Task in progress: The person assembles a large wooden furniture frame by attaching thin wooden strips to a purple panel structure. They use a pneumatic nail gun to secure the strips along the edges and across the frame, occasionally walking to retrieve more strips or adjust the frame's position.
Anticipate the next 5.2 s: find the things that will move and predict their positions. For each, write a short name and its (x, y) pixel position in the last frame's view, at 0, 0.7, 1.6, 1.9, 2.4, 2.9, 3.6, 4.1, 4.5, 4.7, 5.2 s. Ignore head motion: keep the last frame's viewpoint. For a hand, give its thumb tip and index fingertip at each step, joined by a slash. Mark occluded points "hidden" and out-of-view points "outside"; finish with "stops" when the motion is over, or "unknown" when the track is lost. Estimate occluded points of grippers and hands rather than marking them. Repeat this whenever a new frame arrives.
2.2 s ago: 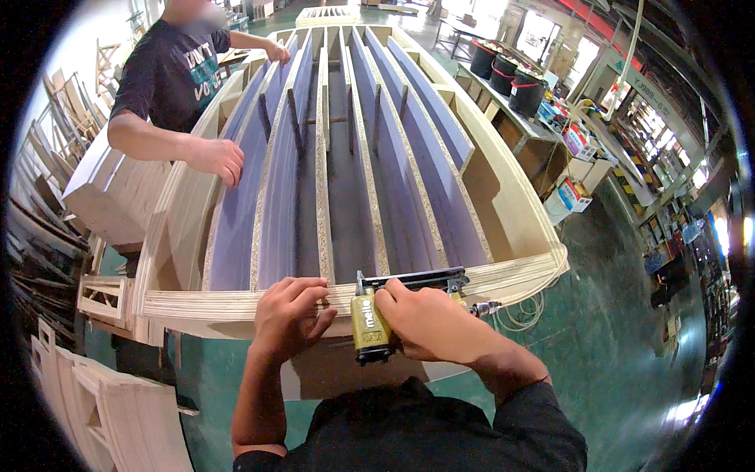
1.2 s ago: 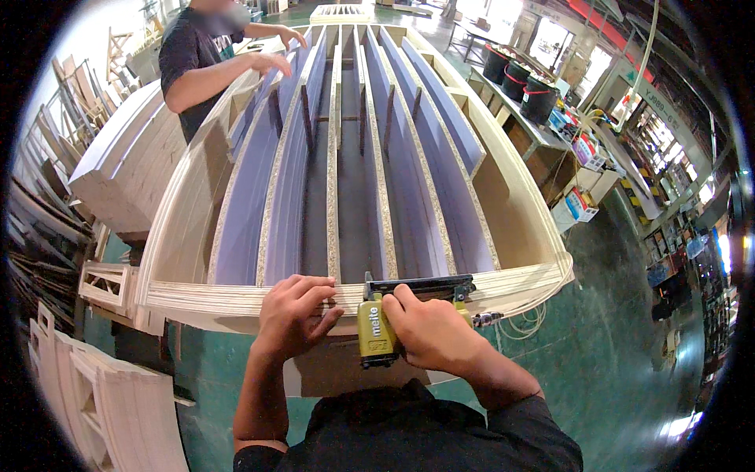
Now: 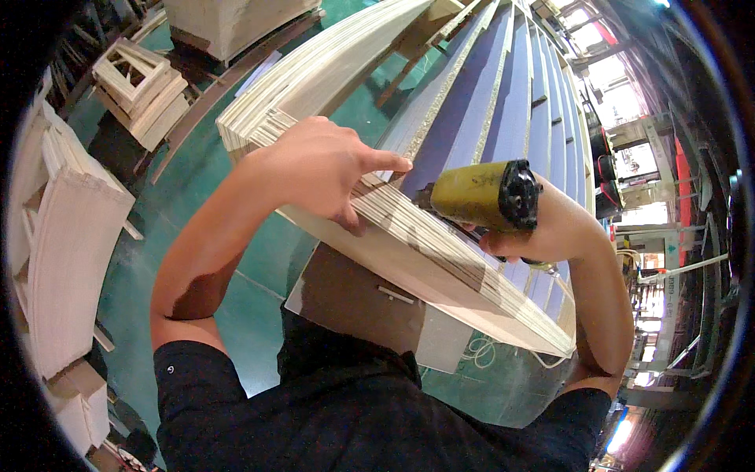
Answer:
yellow pneumatic nail gun: (486, 203) (464, 187) (466, 186) (466, 186) (467, 186) (468, 187) (472, 192) (465, 186) stops
right hand: (490, 251)/(474, 213) (470, 232)/(447, 190) (473, 230)/(448, 195) (473, 231)/(446, 199) (476, 231)/(450, 197) (470, 232)/(452, 193) (478, 233)/(456, 201) (468, 228)/(452, 198) (471, 226)/(451, 191) (463, 231)/(446, 197) (468, 230)/(445, 197)

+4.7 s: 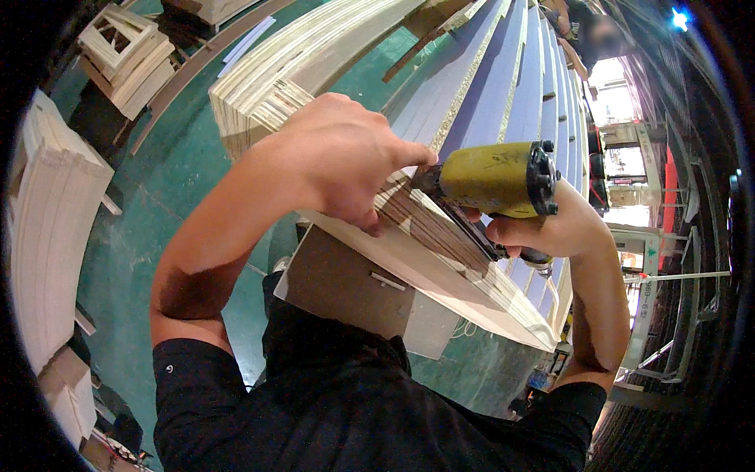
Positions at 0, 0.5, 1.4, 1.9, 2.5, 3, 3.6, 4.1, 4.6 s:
yellow pneumatic nail gun: (492, 188) (495, 189) (569, 322) (486, 387) (459, 405) (488, 399) (537, 372) (541, 331) (561, 274)
right hand: (490, 240)/(471, 199) (494, 238)/(469, 197) (544, 355)/(550, 292) (481, 396)/(483, 378) (464, 407)/(461, 404) (491, 397)/(484, 394) (538, 372)/(536, 366) (538, 327)/(536, 324) (557, 271)/(551, 267)

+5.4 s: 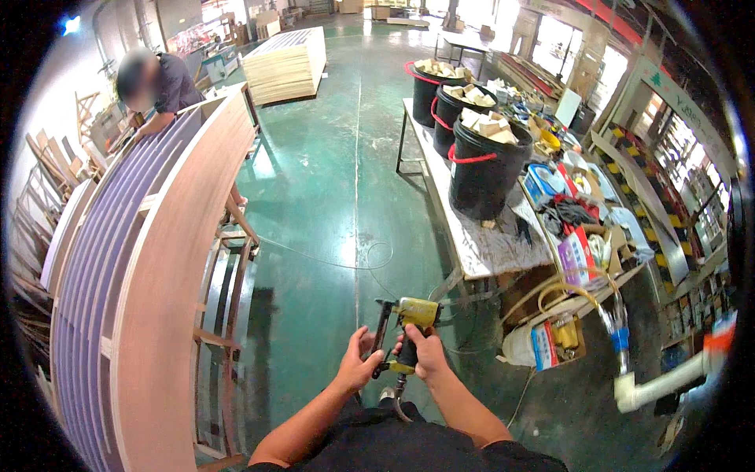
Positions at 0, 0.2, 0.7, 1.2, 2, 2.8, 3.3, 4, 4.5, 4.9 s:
yellow pneumatic nail gun: (407, 328) (377, 317) (366, 255) (387, 258) (220, 146) (96, 239) (74, 299) (77, 298) (91, 247) (119, 200)
left hand: (381, 352)/(377, 334) (375, 340)/(372, 328) (305, 267)/(307, 259) (282, 267)/(279, 257) (108, 321)/(99, 312) (105, 342)/(95, 332) (100, 336)/(95, 333) (100, 333)/(95, 335) (98, 321)/(91, 320) (126, 253)/(118, 249)
right hand: (406, 328)/(405, 325) (371, 326)/(370, 306) (362, 265)/(366, 255) (382, 263)/(386, 266) (224, 151)/(216, 147) (100, 228)/(93, 230) (78, 291)/(81, 295) (82, 290)/(84, 296) (97, 240)/(98, 247) (127, 192)/(124, 202)

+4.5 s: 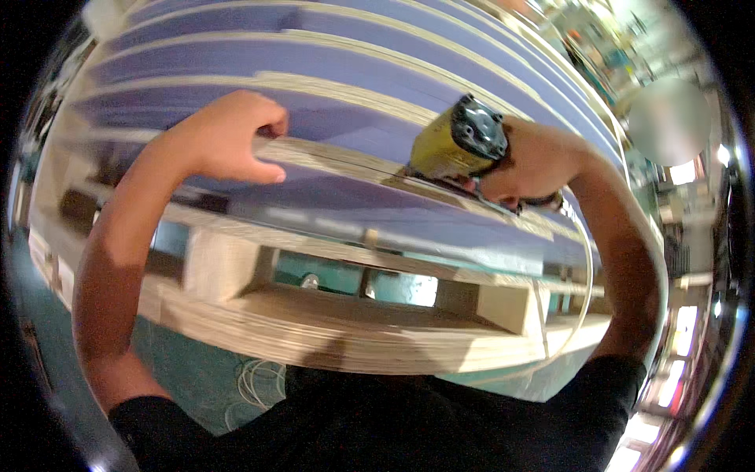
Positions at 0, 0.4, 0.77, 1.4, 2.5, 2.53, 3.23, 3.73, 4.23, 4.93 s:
yellow pneumatic nail gun: (462, 147) (552, 210) (551, 207) (549, 141) (280, 36) (280, 35) (303, 39) (317, 44) (517, 129) (544, 138)
left hand: (275, 178)/(276, 138) (445, 221)/(454, 192) (446, 220)/(454, 192) (374, 146)/(376, 100) (255, 110)/(258, 78) (254, 110)/(258, 78) (243, 105)/(255, 78) (252, 108)/(257, 79) (370, 138)/(369, 100) (453, 155)/(455, 130)
right hand: (481, 196)/(462, 169) (563, 243)/(546, 220) (565, 243)/(550, 224) (560, 183)/(544, 163) (302, 58)/(300, 57) (303, 58)/(301, 57) (327, 67)/(314, 65) (348, 74)/(335, 72) (537, 162)/(515, 146) (557, 171)/(539, 155)

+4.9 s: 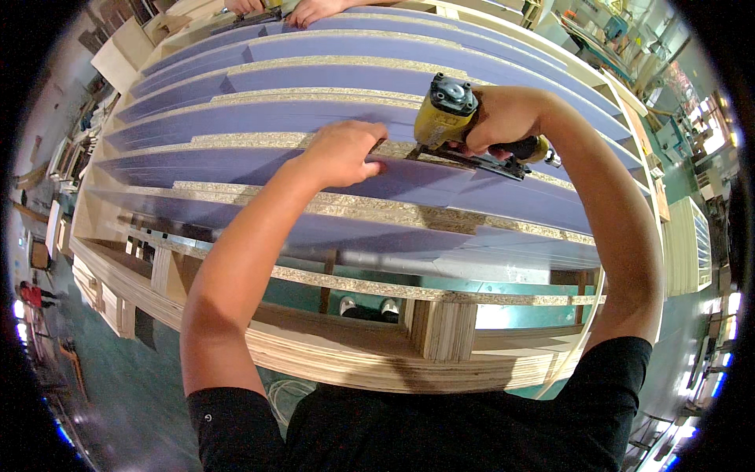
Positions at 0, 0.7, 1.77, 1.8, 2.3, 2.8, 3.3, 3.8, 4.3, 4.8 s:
yellow pneumatic nail gun: (451, 120) (446, 80) (236, 70) (235, 70) (305, 61) (455, 80) (455, 80) (495, 96) outside outside
left hand: (378, 166)/(377, 142) (341, 132)/(333, 116) (241, 115)/(238, 96) (241, 114)/(238, 96) (248, 114)/(248, 87) (369, 120)/(374, 98) (367, 120)/(371, 100) (369, 121)/(369, 98) (349, 104)/(359, 78) (342, 365)/(367, 355)
right hand: (475, 153)/(456, 142) (462, 109)/(451, 101) (250, 80)/(256, 80) (249, 81)/(255, 81) (322, 78)/(325, 77) (474, 104)/(469, 102) (473, 108)/(469, 103) (510, 127)/(507, 115) outside outside

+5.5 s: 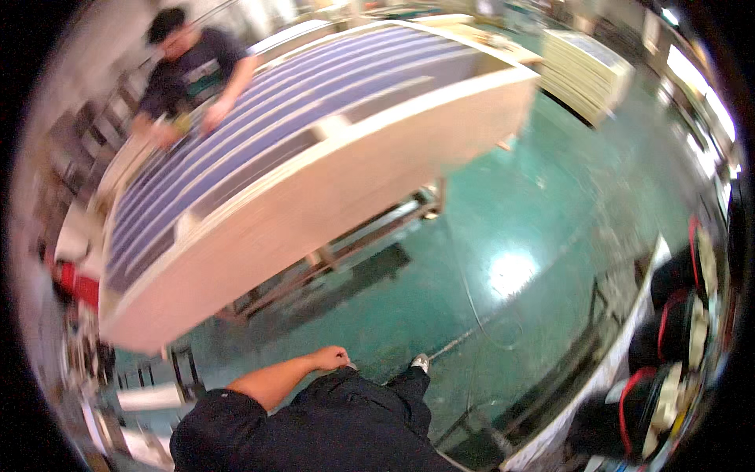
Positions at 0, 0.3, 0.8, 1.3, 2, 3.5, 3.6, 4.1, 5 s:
left hand: (350, 362)/(349, 363) (323, 388)/(325, 389) (249, 407)/(256, 413) (217, 431)/(226, 434) (204, 449)/(206, 449) (149, 400)/(152, 402) (146, 397)/(147, 398) (158, 396)/(161, 398) (154, 408)/(158, 411)
right hand: (528, 410)/(523, 413) (419, 371)/(424, 370) (373, 370)/(373, 365) (228, 377)/(233, 375) (207, 382)/(211, 380) (188, 389)/(191, 388) (191, 392)/(194, 389) (168, 380)/(171, 380) (175, 375)/(177, 375)

